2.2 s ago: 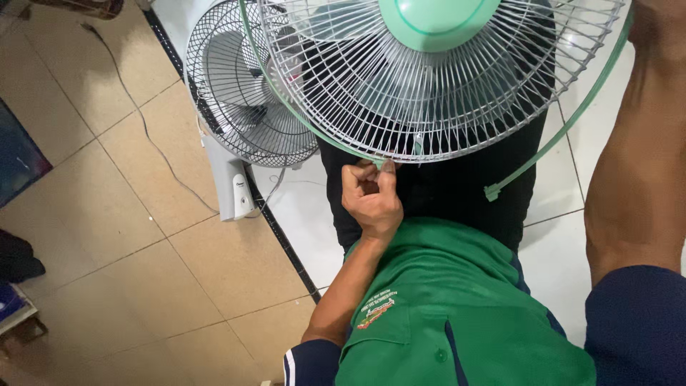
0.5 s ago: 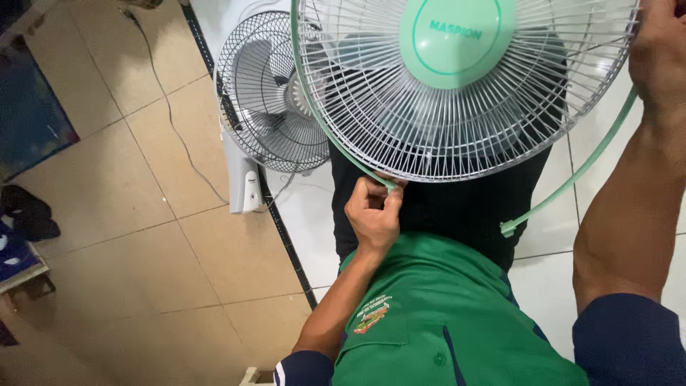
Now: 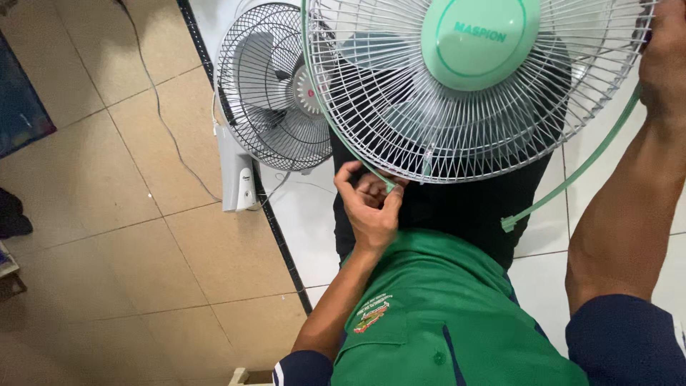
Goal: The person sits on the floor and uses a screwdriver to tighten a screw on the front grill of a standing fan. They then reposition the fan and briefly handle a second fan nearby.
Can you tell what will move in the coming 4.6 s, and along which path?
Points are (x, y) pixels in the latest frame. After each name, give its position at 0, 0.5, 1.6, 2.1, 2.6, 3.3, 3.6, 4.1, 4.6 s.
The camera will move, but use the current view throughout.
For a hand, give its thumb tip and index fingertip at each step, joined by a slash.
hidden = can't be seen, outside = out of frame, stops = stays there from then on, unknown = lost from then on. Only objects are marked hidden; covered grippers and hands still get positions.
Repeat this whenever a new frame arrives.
green Maspion fan with wire grill: (479, 41) (466, 26) (480, 29) (483, 27) (480, 26) (480, 28) (481, 26) stops
green plastic grill rim band: (348, 149) (344, 142) (352, 153) (334, 143) (351, 154) (356, 164) stops
left hand: (396, 186)/(362, 161) (391, 187)/(345, 144) (371, 156)/(360, 142) (343, 143)/(340, 125) (351, 145)/(356, 132) (348, 154)/(345, 125) (344, 153)/(352, 137) (341, 148)/(351, 137) (352, 144)/(360, 144)
right hand: (663, 4)/(622, 33) (669, 3)/outside outside outside outside (678, 1)/(662, 12) outside outside outside

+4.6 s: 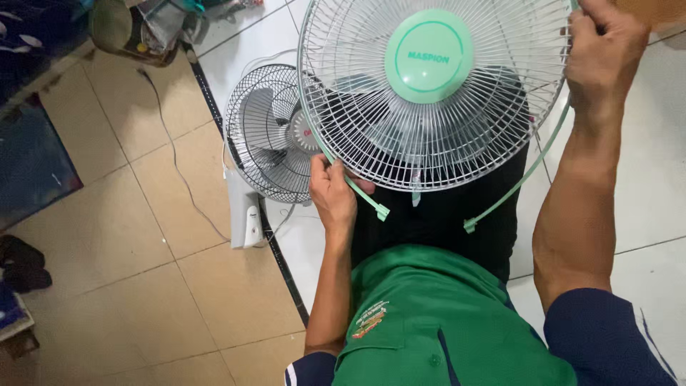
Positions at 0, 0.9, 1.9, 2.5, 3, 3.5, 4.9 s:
green Maspion fan with wire grill: (429, 57) (430, 57) (425, 60) (423, 70) (420, 80) (420, 84) (416, 95)
green plastic grill rim band: (341, 173) (345, 171) (351, 171) (350, 171) (353, 173) (354, 173) (359, 173)
left hand: (337, 161)/(344, 160) (338, 156)/(347, 151) (348, 166)/(348, 145) (349, 167)/(344, 148) (355, 172)/(349, 163) (359, 177)/(355, 173) (379, 181)/(371, 174)
right hand: (579, 19)/outside (580, 18)/(577, 43) (576, 43)/(557, 43) (562, 82)/(563, 60) (533, 125)/(532, 105) (513, 142)/(517, 123) (429, 183)/(444, 159)

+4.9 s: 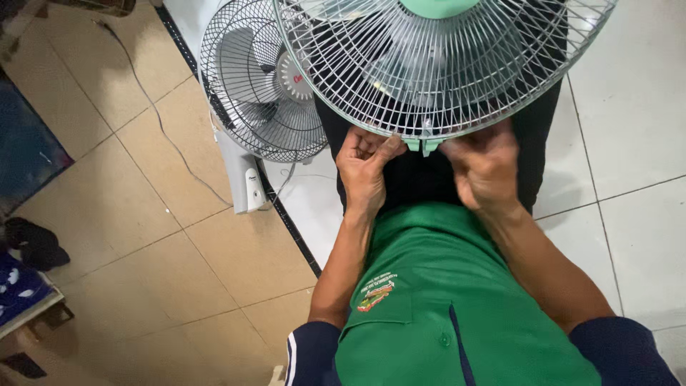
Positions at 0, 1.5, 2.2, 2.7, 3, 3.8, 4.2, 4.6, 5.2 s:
green Maspion fan with wire grill: (439, 16) (440, 26) (441, 25) (410, 12) (405, 6) (443, 29) (452, 23) (446, 31) (456, 29)
green plastic grill rim band: (370, 129) (368, 132) (370, 138) (371, 145) (382, 151) (377, 147) stops
left hand: (394, 137)/(383, 128) (395, 142)/(401, 123) (396, 148)/(402, 134) (390, 153)/(395, 140) (395, 156)/(403, 143) (398, 156)/(403, 141) (399, 155)/(404, 142) (397, 157)/(399, 146) (401, 155)/(408, 143)
right hand: (456, 135)/(476, 102) (437, 144)/(443, 121) (439, 146)/(447, 121) (579, 85)/(575, 87) (569, 71)/(566, 70) (547, 52)/(546, 60) (549, 58)/(547, 63) (555, 56)/(555, 59) (555, 58)/(555, 57)

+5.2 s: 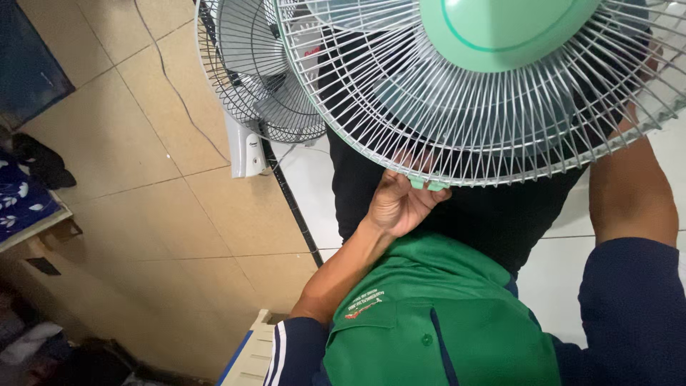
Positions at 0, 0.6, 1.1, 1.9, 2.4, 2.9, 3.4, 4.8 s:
green Maspion fan with wire grill: (504, 30) (501, 28) (462, 23) (459, 35) (459, 42) (456, 42) (456, 46) (455, 51)
small metal screw: hidden hidden hidden (448, 198) (445, 200) (444, 198) (439, 191) (426, 180)
right hand: (636, 44)/(636, 44) (622, 43)/(625, 40) (671, 135)/(681, 134) (457, 205)/(462, 204) (460, 204)/(459, 204) (454, 200)/(451, 201) (447, 190)/(462, 196) (439, 192)/(443, 189)

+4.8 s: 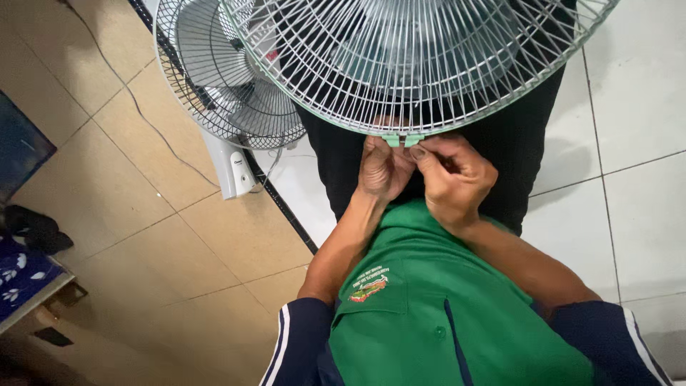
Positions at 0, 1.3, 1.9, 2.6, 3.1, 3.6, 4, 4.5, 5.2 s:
green Maspion fan with wire grill: (407, 16) (407, 18) (413, 17) (415, 16) (416, 16) (423, 17) stops
red-handled screwdriver: hidden hidden (493, 151) (465, 165) (471, 139) (470, 138) (470, 141) (467, 134) (465, 142)
left hand: (380, 144)/(396, 125) (377, 141)/(393, 126) (375, 138)/(395, 146) (380, 141)/(398, 139) (383, 144)/(399, 140) (385, 138)/(399, 131) stops
right hand: (421, 150)/(424, 145) (422, 146)/(438, 147) (518, 150)/(510, 143) (481, 170)/(482, 163) (487, 127)/(482, 137) (488, 124)/(484, 141) (501, 120)/(479, 120) (485, 120)/(487, 128) (474, 142)/(477, 133)

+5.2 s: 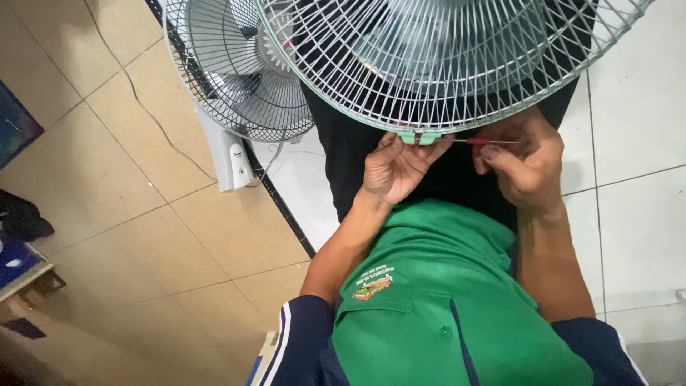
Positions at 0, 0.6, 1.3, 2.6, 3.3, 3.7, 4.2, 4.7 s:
green plastic grill rim band: (371, 123) (370, 120) (372, 120) (371, 120) (375, 119) (375, 118) (380, 115) (385, 116)
left hand: (400, 135)/(416, 126) (400, 136)/(417, 123) (402, 137)/(412, 120) (402, 137)/(407, 120) (401, 137)/(400, 132) (405, 143)/(403, 135) (411, 142)/(408, 135) (411, 143)/(409, 134)
right hand: (489, 142)/(492, 133) (485, 134)/(490, 139) (494, 129)/(497, 143) (487, 130)/(499, 139) (484, 131)/(485, 133) (486, 131)/(489, 136) (492, 128)/(490, 133) (500, 135)/(504, 132)

